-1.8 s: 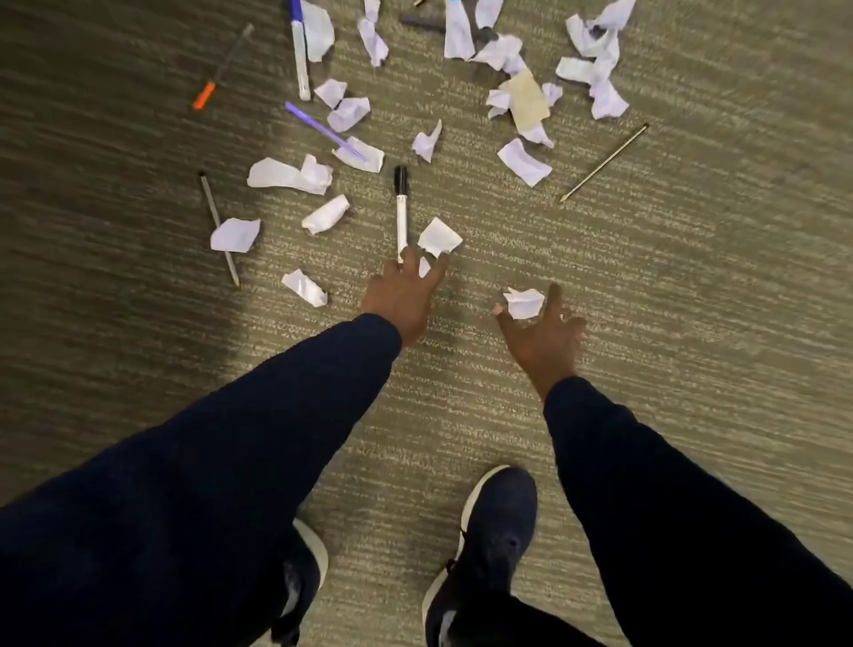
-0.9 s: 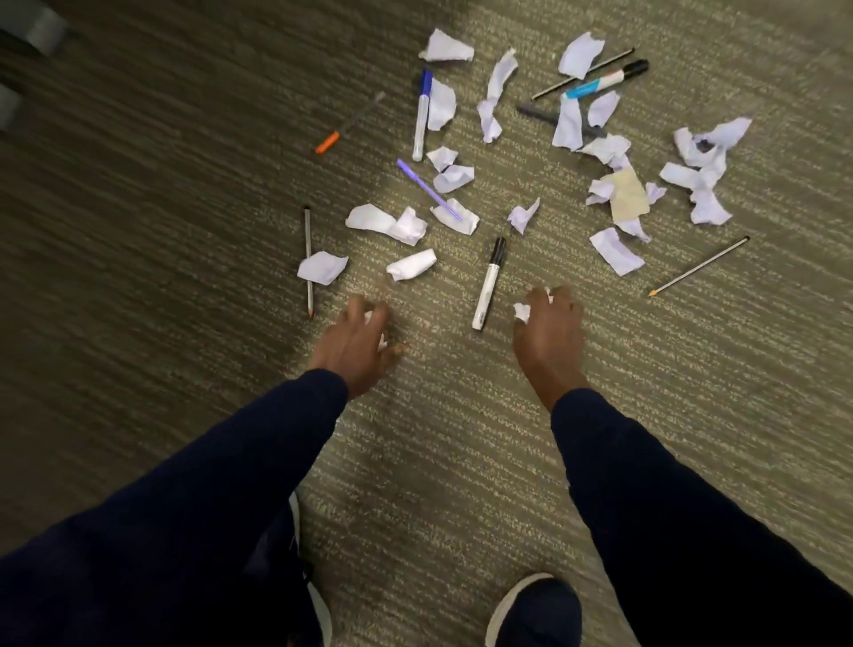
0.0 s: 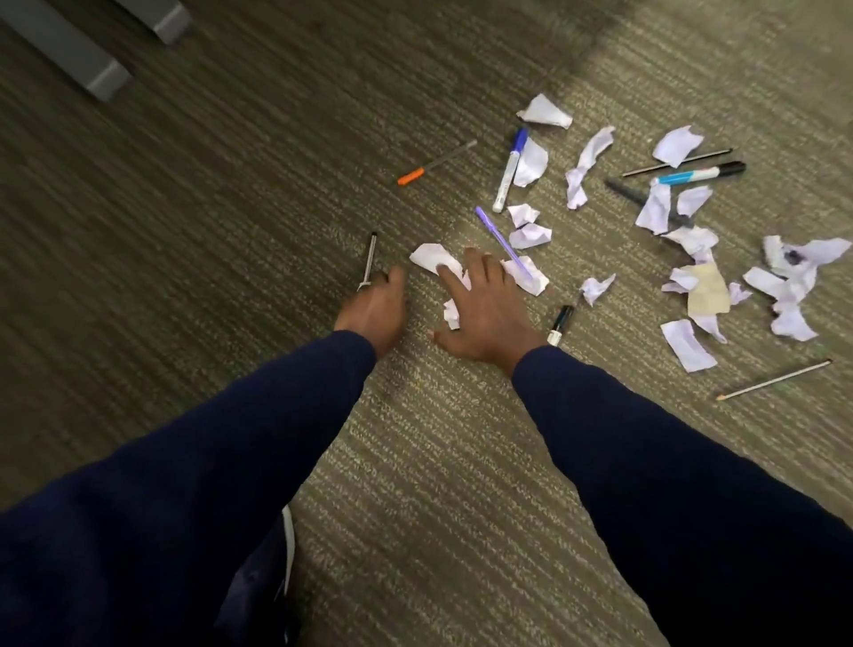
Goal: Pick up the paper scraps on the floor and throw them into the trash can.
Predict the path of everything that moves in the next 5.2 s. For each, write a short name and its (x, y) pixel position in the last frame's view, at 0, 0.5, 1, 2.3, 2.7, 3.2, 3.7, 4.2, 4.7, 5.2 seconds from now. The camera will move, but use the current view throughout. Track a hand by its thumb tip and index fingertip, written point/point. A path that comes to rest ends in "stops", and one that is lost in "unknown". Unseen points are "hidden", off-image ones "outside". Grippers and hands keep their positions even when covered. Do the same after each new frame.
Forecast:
small crumpled white paper scrap: (452, 313) (453, 306) (21, 288) hidden hidden hidden hidden hidden hidden hidden
flat white paper scrap: (364, 285) (240, 288) outside hidden hidden hidden hidden hidden hidden hidden
bunch of white paper scraps: (529, 236) (529, 236) (529, 236) (529, 236) (529, 236) (529, 236) (517, 242) (598, 239) (578, 277) (584, 215)
left hand: (402, 293)/(394, 280) (381, 303)/(382, 291) outside outside (75, 165)/(99, 201) (477, 277)/(453, 234) (439, 277)/(452, 264) (518, 189)/(509, 183) (546, 188)/(535, 150) (535, 160)/(530, 160)
right hand: (439, 330)/(450, 271) (448, 316)/(452, 297) outside/(8, 306) outside (155, 189)/(181, 190) (584, 236)/(599, 191) (526, 279)/(516, 230) (593, 258)/(601, 233) (578, 290)/(596, 264) (581, 228)/(598, 218)

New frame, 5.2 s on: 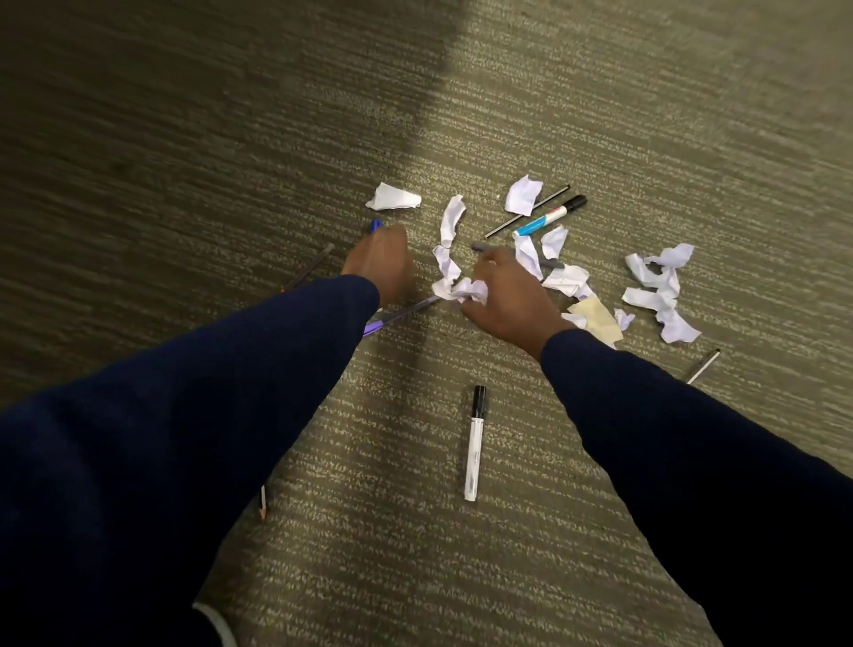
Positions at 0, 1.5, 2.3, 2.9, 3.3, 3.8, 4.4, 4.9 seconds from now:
bunch of white paper scraps: (462, 289) (350, 312) hidden hidden hidden hidden hidden hidden
triangular white paper scrap: (393, 197) (292, 268) hidden hidden hidden hidden hidden hidden
bunch of yellow and white paper scraps: (594, 319) (594, 319) (594, 319) (594, 319) (594, 319) (594, 319) (594, 319) (599, 337)
bunch of twisted white paper scraps: (661, 289) (661, 289) (661, 289) (661, 289) (661, 289) (661, 289) (661, 289) (642, 292)
left hand: (397, 250)/(393, 249) (278, 265)/(293, 280) unknown
right hand: (463, 306)/(476, 290) (344, 346)/(358, 325) unknown

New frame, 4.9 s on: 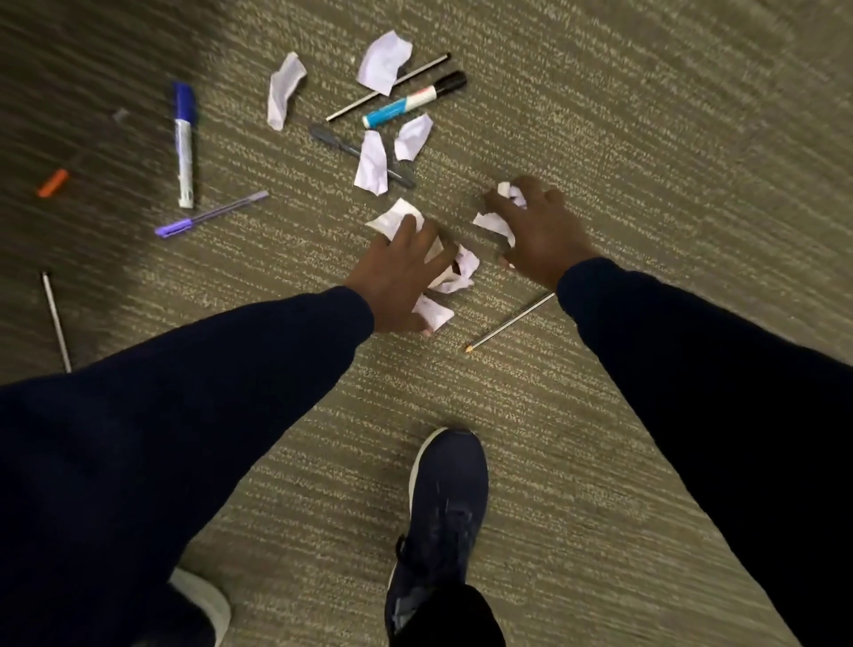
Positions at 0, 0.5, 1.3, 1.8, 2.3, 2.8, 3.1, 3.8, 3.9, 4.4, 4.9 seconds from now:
bunch of yellow and white paper scraps: (440, 260) (414, 281) (184, 335) (158, 368) (173, 374) (9, 412) outside outside outside outside hidden
bunch of twisted white paper scraps: (501, 213) (493, 255) (400, 304) (390, 305) (392, 282) (329, 318) outside outside outside outside hidden
left hand: (428, 319)/(447, 243) (393, 294)/(407, 278) (172, 349)/(178, 335) (148, 384)/(153, 369) (161, 387)/(164, 375) outside/(6, 417) outside outside outside outside outside
right hand: (509, 250)/(493, 198) (497, 262)/(505, 238) (407, 307)/(409, 313) (397, 323)/(389, 310) (389, 298)/(399, 288) (298, 320)/(277, 318) outside outside outside outside outside

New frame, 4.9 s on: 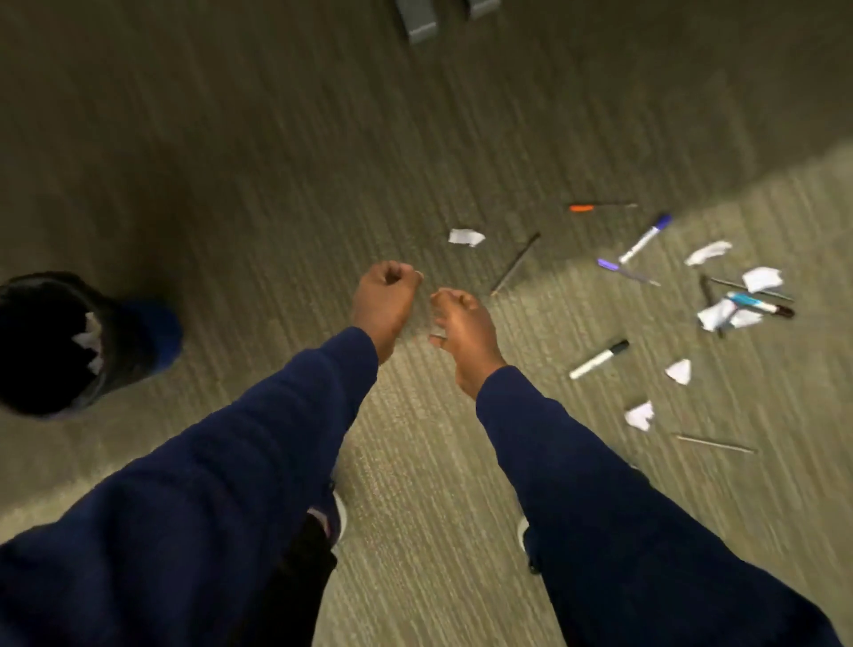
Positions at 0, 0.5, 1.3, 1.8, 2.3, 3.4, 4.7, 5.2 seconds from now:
long white paper scrap: (467, 237) (467, 237) (492, 244) hidden hidden hidden (564, 253) hidden
small triangular paper piece: (680, 371) (680, 371) (680, 370) (711, 350) hidden hidden hidden hidden
wide white paper scrap: (762, 279) (762, 279) (762, 279) (762, 279) (762, 279) (769, 280) (572, 269) (96, 307)
pair of white paper scraps: (722, 316) (722, 316) (722, 316) (722, 316) (721, 303) (762, 331) (610, 265) (142, 284)
left hand: (415, 273)/(416, 274) (623, 310)/(615, 307) (493, 249)/(487, 245) (641, 274)/(645, 278) (728, 261)/(715, 241) (755, 272)/(757, 263) (576, 252)/(567, 260) (69, 295)/(94, 276)
right hand: (435, 295)/(433, 294) (666, 405)/(678, 398) (678, 387)/(698, 362) (718, 353)/(724, 340) (731, 307)/(732, 303) (766, 333)/(763, 336) (604, 262)/(601, 270) (131, 286)/(132, 286)

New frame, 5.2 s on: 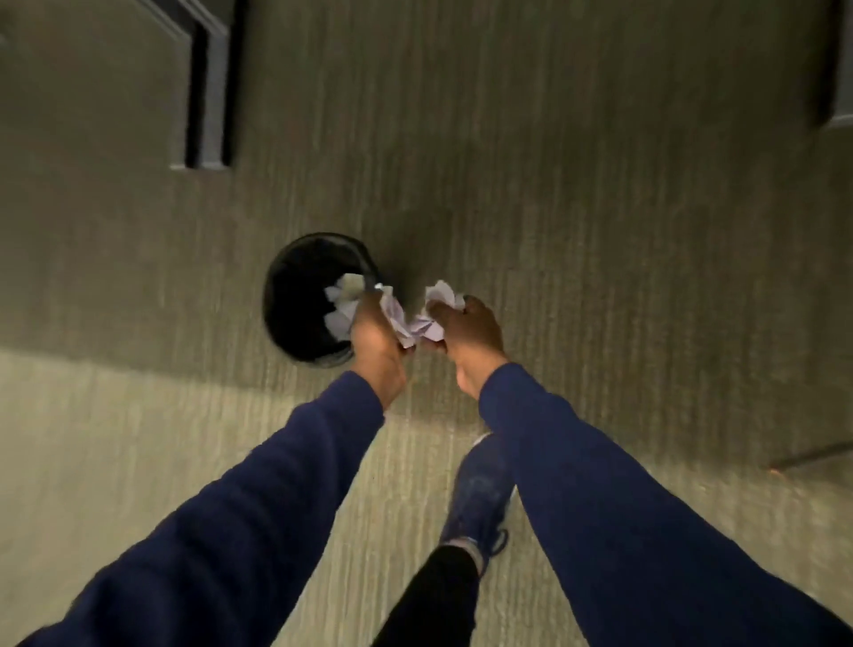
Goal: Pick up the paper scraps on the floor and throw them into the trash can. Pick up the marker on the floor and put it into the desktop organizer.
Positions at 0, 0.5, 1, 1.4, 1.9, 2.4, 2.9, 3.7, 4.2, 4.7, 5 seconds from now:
wide white paper scrap: (393, 313) (333, 298) hidden hidden hidden hidden hidden hidden hidden hidden hidden
pair of white paper scraps: (437, 307) (335, 309) hidden hidden hidden hidden hidden hidden hidden hidden hidden
left hand: (379, 293)/(407, 285) (311, 290)/(328, 294) outside outside outside outside outside unknown
right hand: (427, 305)/(429, 306) (345, 299)/(344, 291) outside outside outside outside outside unknown

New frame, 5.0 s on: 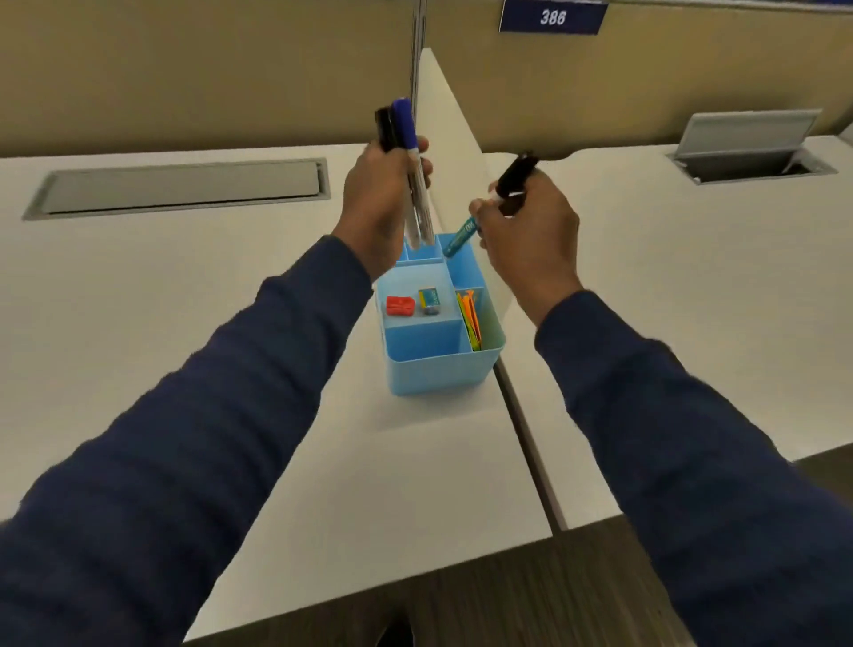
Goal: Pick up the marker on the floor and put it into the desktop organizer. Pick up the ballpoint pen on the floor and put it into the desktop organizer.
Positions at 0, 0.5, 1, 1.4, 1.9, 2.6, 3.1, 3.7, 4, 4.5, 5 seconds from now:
white marker with black cap: (393, 149) (410, 209) (420, 199) (420, 250) (420, 250) hidden hidden hidden hidden hidden hidden
white marker with blue cap: (413, 171) (423, 207) (432, 205) (431, 241) (431, 241) hidden hidden hidden hidden hidden hidden
teal and white marker with black cap: (489, 205) (442, 214) (436, 242) (440, 247) (440, 247) hidden hidden hidden hidden hidden hidden
left hand: (409, 170)/(424, 151) (423, 216)/(427, 200) (431, 218)/(429, 197) (432, 200)/(437, 189) (720, 539)/(730, 530) outside outside outside outside outside outside
right hand: (479, 194)/(494, 186) (439, 208)/(449, 199) (443, 216)/(449, 214) (444, 221)/(459, 213) (726, 568)/(735, 536) outside outside outside outside outside outside

